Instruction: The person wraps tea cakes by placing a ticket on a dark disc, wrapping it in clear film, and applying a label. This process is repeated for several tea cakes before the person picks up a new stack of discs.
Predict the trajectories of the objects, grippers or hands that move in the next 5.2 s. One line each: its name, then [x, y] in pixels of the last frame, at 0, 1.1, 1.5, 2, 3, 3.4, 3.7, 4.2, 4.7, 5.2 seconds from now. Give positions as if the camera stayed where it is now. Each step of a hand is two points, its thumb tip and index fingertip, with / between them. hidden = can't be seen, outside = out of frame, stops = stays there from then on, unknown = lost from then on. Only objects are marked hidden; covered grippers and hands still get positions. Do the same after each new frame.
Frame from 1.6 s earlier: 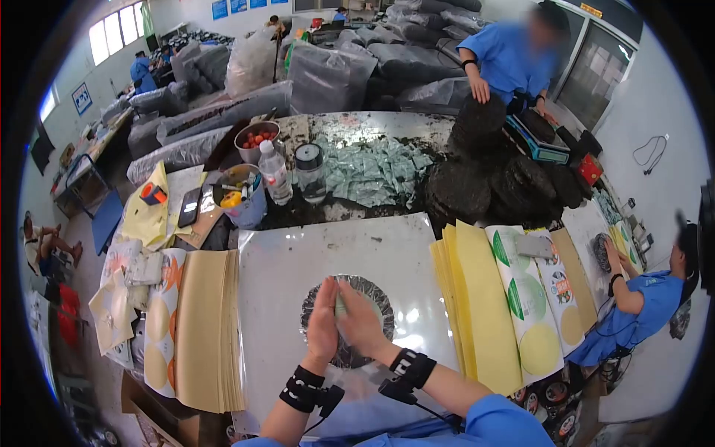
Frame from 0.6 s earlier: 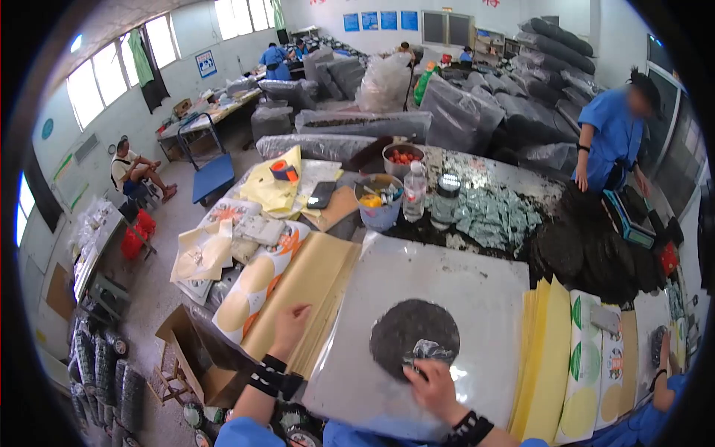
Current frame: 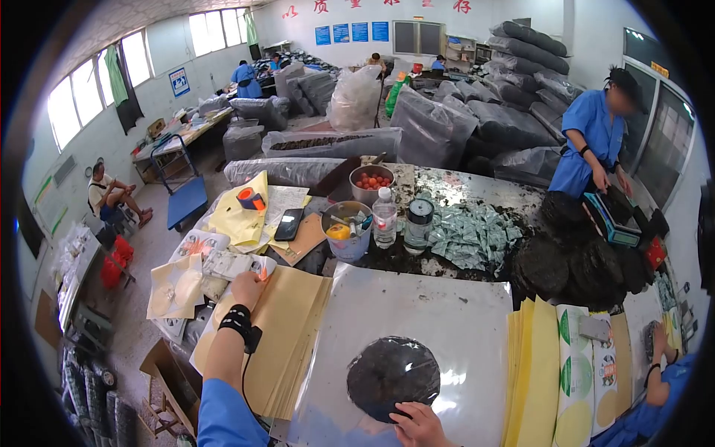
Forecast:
dark round cake: [542, 265] [542, 265] [542, 265] [542, 265] [483, 305] [421, 363] [421, 361] [419, 362] [423, 364] [422, 358]
round orange label: [260, 269] [394, 376] hidden hidden hidden hidden hidden hidden hidden hidden
small green sachet: hidden hidden hidden hidden [340, 372] [324, 397] [381, 375] hidden hidden hidden
left hand: [260, 282]/[257, 283] [400, 443]/[398, 430] [408, 423]/[405, 415] [458, 286]/[462, 276] [336, 372]/[332, 360] [316, 398]/[316, 388] [375, 375]/[374, 365] [360, 366]/[362, 355] [388, 374]/[395, 364] [401, 368]/[375, 346]
right hand: [397, 427]/[394, 415] [407, 369]/[419, 342] [428, 390]/[430, 377] [552, 363]/[555, 359] [510, 314]/[511, 305] [411, 410]/[419, 378] [440, 396]/[442, 376] [408, 407]/[417, 384] [433, 401]/[442, 380] [443, 373]/[459, 348]

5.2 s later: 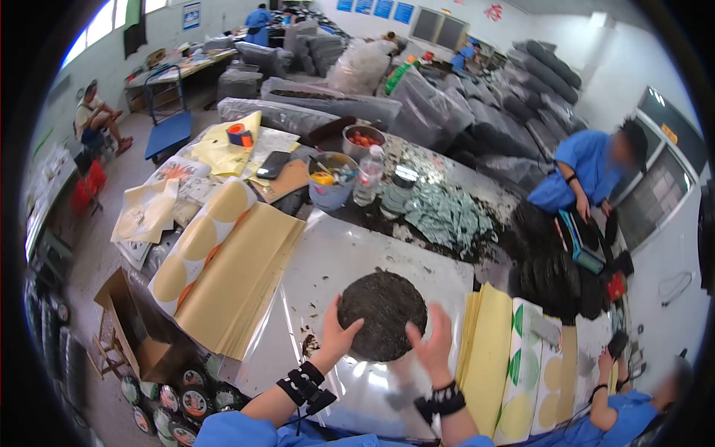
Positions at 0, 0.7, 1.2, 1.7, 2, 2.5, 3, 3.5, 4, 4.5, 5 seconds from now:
clear film sheet: [369, 324] [369, 324] [364, 328] [367, 328] [364, 314] [378, 336] [375, 315] [377, 312] [375, 310] [374, 320] [373, 324]
left hand: [361, 321]/[338, 295] [328, 332]/[323, 302] [256, 389]/[257, 384] [294, 379]/[291, 374] [371, 359]/[369, 320] [370, 341]/[381, 327] [374, 344]/[376, 319] [374, 338]/[376, 303] [382, 327]/[379, 295] [387, 319]/[389, 294] [392, 334]/[401, 303]
right hand: [402, 331]/[421, 309] [361, 334]/[375, 300] [361, 333]/[374, 300] [361, 334]/[374, 301] [363, 336]/[383, 299] [397, 418]/[402, 400] [381, 341]/[396, 323] [386, 327]/[416, 293] [386, 314]/[402, 296] [378, 306]/[397, 297] [398, 326]/[399, 320]

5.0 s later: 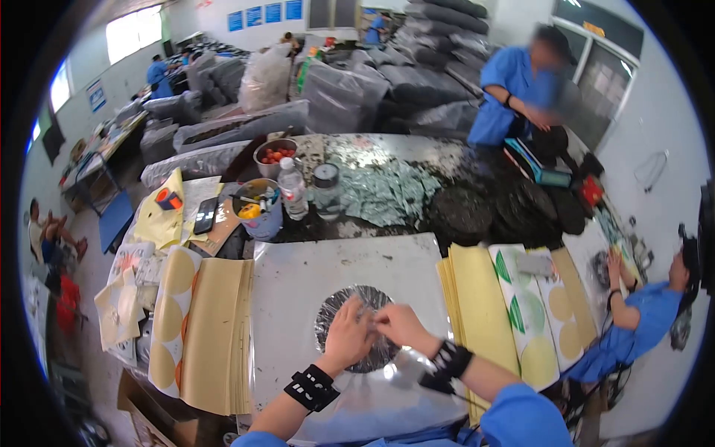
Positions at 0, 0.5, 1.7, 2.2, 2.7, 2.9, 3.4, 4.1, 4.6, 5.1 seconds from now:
dark round cake: [357, 329] [371, 329] [371, 329] [365, 330] [356, 326] [357, 329] [315, 364] [303, 370] [310, 366] [327, 358]
round orange label: hidden hidden hidden hidden hidden hidden hidden [155, 369] [162, 367] [133, 394]
round green label: [526, 313] [526, 313] [582, 306] [365, 315] [355, 323] [356, 324] hidden hidden hidden hidden
clear film sheet: [357, 329] [371, 329] [371, 329] [365, 330] [356, 326] [357, 329] [315, 364] [303, 370] [310, 366] [327, 358]
left hand: [372, 337]/[367, 304] [380, 338]/[373, 310] [381, 335]/[374, 308] [382, 336]/[384, 317] [314, 314]/[313, 297] [324, 324]/[312, 314] [198, 341]/[189, 336] [215, 374]/[208, 361] [179, 373]/[170, 371] [130, 407]/[131, 401]
right hand: [374, 328]/[372, 321] [497, 321]/[501, 316] [583, 309]/[583, 304] [379, 336]/[381, 310] [334, 342]/[334, 305] [336, 342]/[337, 306] [359, 372]/[354, 353] [345, 399]/[338, 384] [348, 398]/[339, 385] [354, 402]/[343, 387]

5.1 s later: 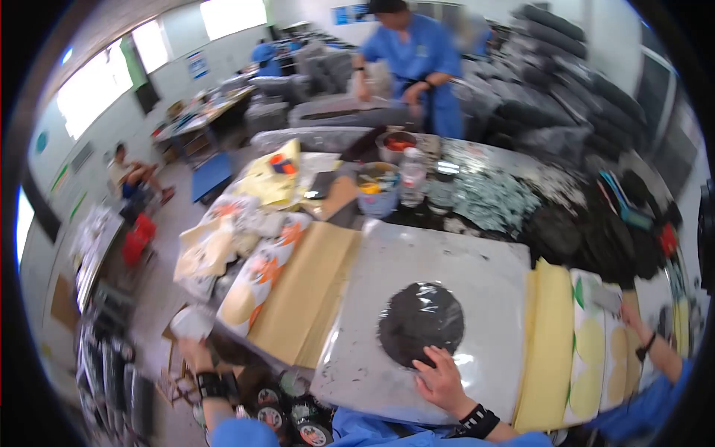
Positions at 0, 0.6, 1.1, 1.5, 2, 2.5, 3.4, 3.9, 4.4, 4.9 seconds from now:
dark round cake: [421, 325] [431, 322] [315, 386] hidden hidden hidden hidden hidden hidden hidden
dark round cake: [553, 231] [553, 231] [553, 231] [553, 231] [553, 231] [551, 235] [513, 282] [456, 310] [467, 313] [447, 309]
round orange label: [192, 324] [427, 316] [310, 389] hidden hidden hidden hidden hidden hidden hidden
small green sachet: hidden hidden hidden hidden hidden [462, 214] [451, 227] [372, 307] hidden hidden
clear film sheet: [421, 325] [431, 322] [315, 386] hidden hidden hidden hidden hidden hidden hidden
left hand: [185, 335]/[188, 329] [418, 369]/[423, 352] [447, 383]/[450, 372] [487, 263]/[491, 253] [486, 237]/[492, 217] [473, 232]/[475, 230] [448, 231]/[450, 226] [372, 309]/[376, 300] [434, 315]/[436, 299] [426, 286]/[428, 280]
right hand: [424, 377]/[421, 360] [424, 337]/[422, 319] [424, 335]/[428, 317] [545, 310]/[548, 304] [568, 256]/[577, 256] [561, 243]/[567, 256] [537, 285]/[534, 277] [485, 308]/[497, 292] [509, 314]/[501, 308] [475, 318]/[486, 312]

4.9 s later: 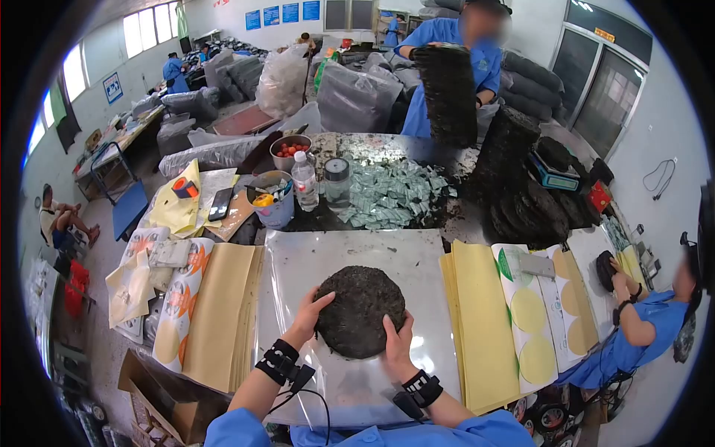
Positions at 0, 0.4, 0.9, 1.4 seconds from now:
left hand: [330, 292]/[333, 285] [335, 314]/[314, 290] [311, 365]/[309, 335] [268, 413]/[263, 407]
right hand: [387, 316]/[401, 306] [383, 293]/[384, 290] [345, 333]/[347, 300] [344, 332]/[347, 299]

